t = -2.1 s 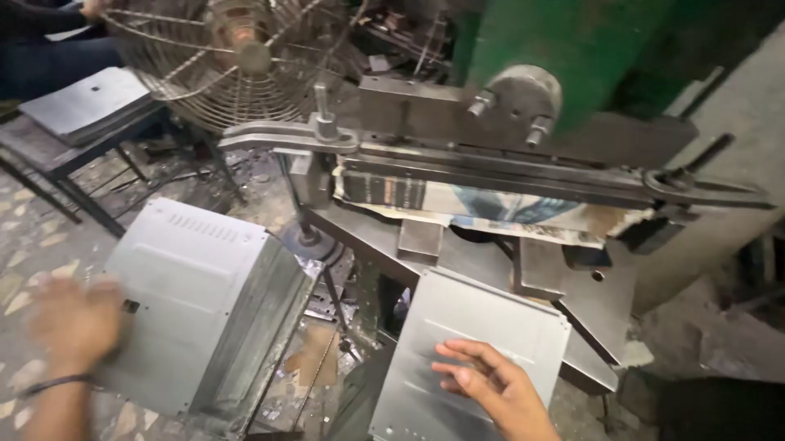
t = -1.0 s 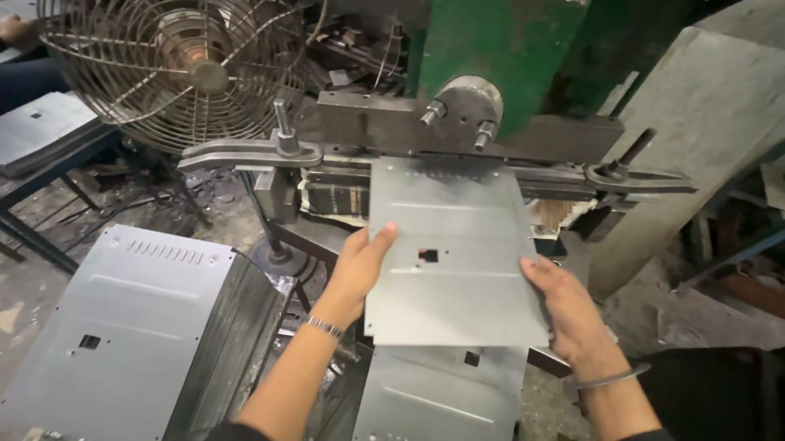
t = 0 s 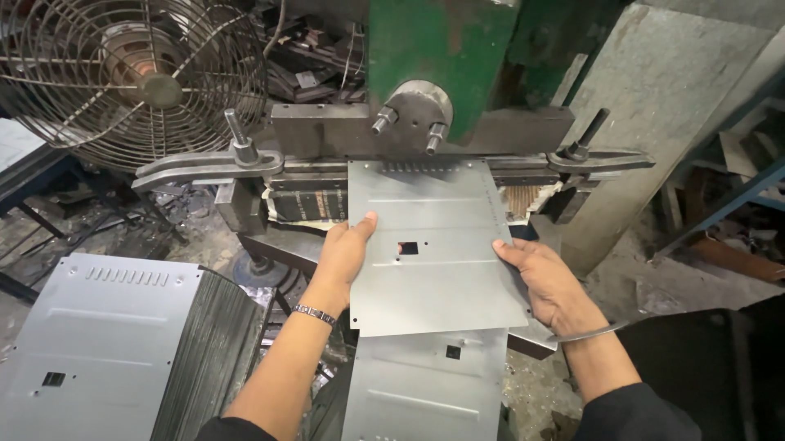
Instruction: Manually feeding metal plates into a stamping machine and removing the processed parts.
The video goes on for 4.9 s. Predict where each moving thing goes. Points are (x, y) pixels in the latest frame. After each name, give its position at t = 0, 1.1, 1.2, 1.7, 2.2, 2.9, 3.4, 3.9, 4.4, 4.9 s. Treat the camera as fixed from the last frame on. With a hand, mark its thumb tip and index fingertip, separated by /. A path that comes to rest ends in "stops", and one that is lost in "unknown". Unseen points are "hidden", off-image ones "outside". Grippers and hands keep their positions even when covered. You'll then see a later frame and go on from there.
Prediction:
grey vented metal plate: (429, 243) (358, 295) (390, 280) (435, 242) (436, 241) (438, 247) (435, 334) (418, 360) stops
left hand: (373, 213)/(384, 227) (463, 279)/(444, 267) (437, 260)/(431, 213) (368, 223)/(357, 218) (370, 218)/(380, 219) (371, 219)/(379, 217) (384, 288)/(365, 269) unknown
right hand: (498, 243)/(486, 249) (419, 316)/(406, 305) (442, 303)/(430, 297) (499, 256)/(486, 259) (498, 254)/(485, 255) (504, 257)/(488, 263) (519, 307)/(522, 302) (556, 206)/(560, 216) (668, 200)/(672, 206) (475, 286)/(470, 302)

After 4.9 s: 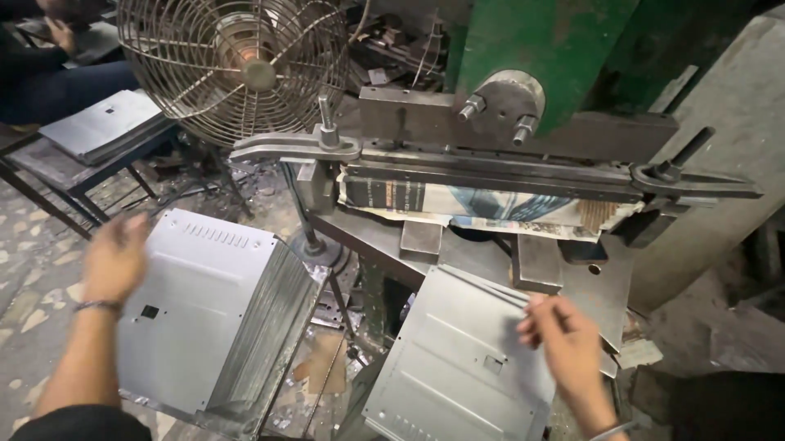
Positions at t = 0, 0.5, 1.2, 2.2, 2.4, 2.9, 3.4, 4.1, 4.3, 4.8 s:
grey vented metal plate: (182, 309) (196, 363) (219, 332) (342, 328) (430, 323) (533, 308) (526, 310) (507, 252) stops
grey vented metal plate: hidden hidden (115, 341) (115, 341) (194, 367) (178, 312) (171, 314) (194, 308) stops
left hand: (142, 219)/(121, 216) (150, 389)/(92, 420) (158, 396)/(148, 424) (239, 411)/(209, 386) (224, 327)/(173, 316) (218, 270)/(204, 246) (210, 278)/(199, 252) (446, 246)/(458, 246) stops
right hand: (537, 302)/(528, 318) (416, 381)/(410, 388) (346, 360)/(337, 362) (417, 357)/(384, 349) (475, 381)/(477, 356) (586, 370)/(575, 367) (588, 368)/(571, 362) (566, 268)/(542, 280) (564, 270)/(543, 275) (567, 270)/(545, 272)

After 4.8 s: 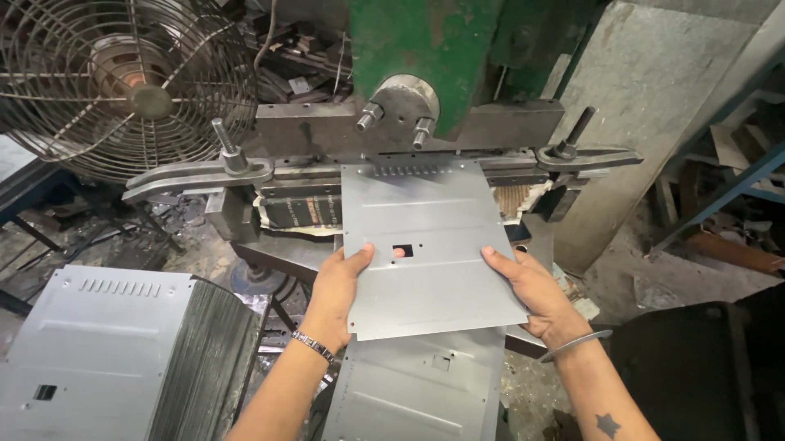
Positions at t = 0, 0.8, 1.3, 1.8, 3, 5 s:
grey vented metal plate: (426, 245) (426, 251) (331, 344) (421, 248) (420, 258) (452, 379)
left hand: (370, 246)/(384, 244) (369, 265)/(371, 254) (433, 289)/(394, 300) (353, 228)/(341, 233) (359, 250)/(357, 241) (22, 281)/(35, 293)
right hand: (488, 250)/(471, 255) (485, 266)/(471, 259) (425, 328)/(405, 318) (481, 238)/(468, 241) (478, 255)/(472, 255) unknown

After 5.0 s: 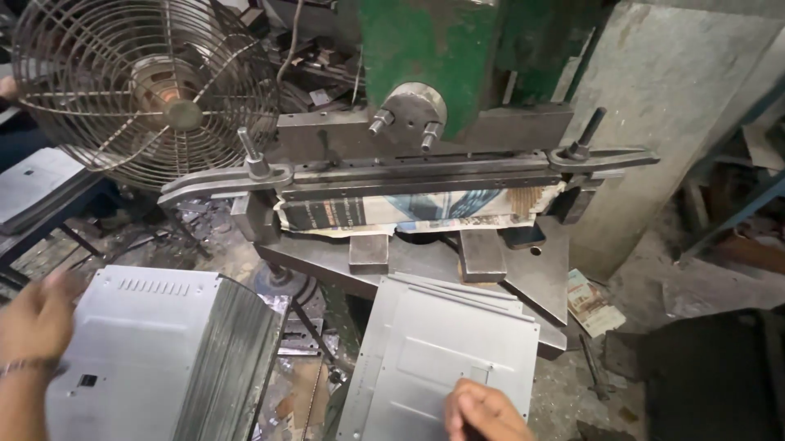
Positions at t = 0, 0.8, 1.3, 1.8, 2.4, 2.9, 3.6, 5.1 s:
grey vented metal plate: (123, 365) (334, 294) (444, 257) (444, 251) (448, 251) (418, 314) (441, 254) (447, 252)

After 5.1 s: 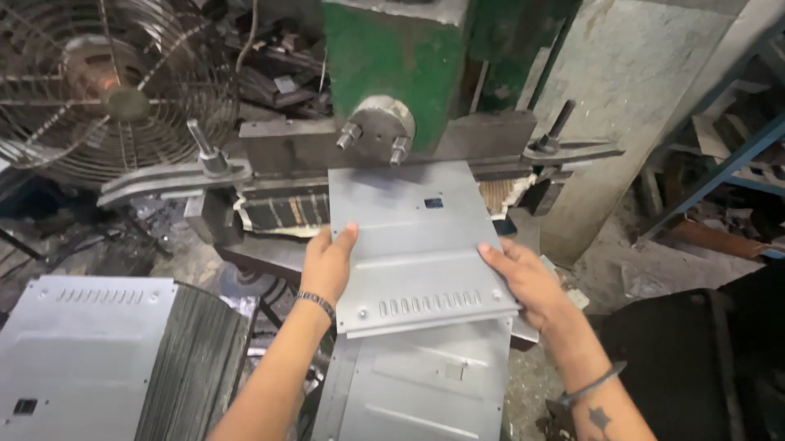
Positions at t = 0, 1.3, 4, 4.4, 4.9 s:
grey vented metal plate: (417, 245) (424, 369) (409, 380) stops
grey vented metal plate: (67, 382) (67, 382) (256, 379) (402, 245) (410, 242)
left hand: (354, 226)/(357, 222) (351, 349)/(355, 353) outside (340, 263)/(354, 285) (349, 216)/(363, 219)
right hand: (486, 247)/(473, 245) (483, 370)/(482, 360) (452, 332)/(431, 333) (465, 225)/(455, 228) (467, 222)/(463, 225)

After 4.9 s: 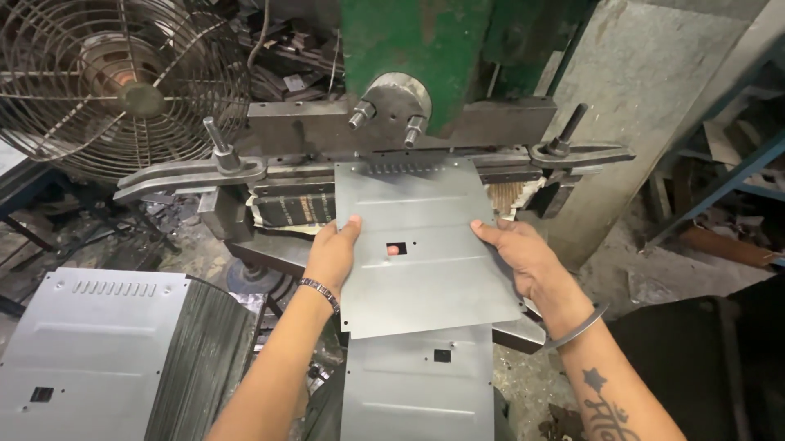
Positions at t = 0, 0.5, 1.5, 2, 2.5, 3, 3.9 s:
grey vented metal plate: (420, 243) (420, 244) (343, 337) (416, 246) (425, 242) (426, 247) (425, 375)
left hand: (357, 216)/(371, 220) (359, 219)/(372, 221) (428, 254)/(387, 274) (356, 231)/(347, 246) (361, 220)/(366, 223) (362, 224)/(369, 219) (364, 354)/(355, 352)
right hand: (475, 224)/(470, 227) (475, 225)/(473, 231) (478, 270)/(427, 296) (485, 257)/(467, 258) (493, 246)/(474, 247) (493, 247)/(476, 247) (485, 366)/(483, 361)

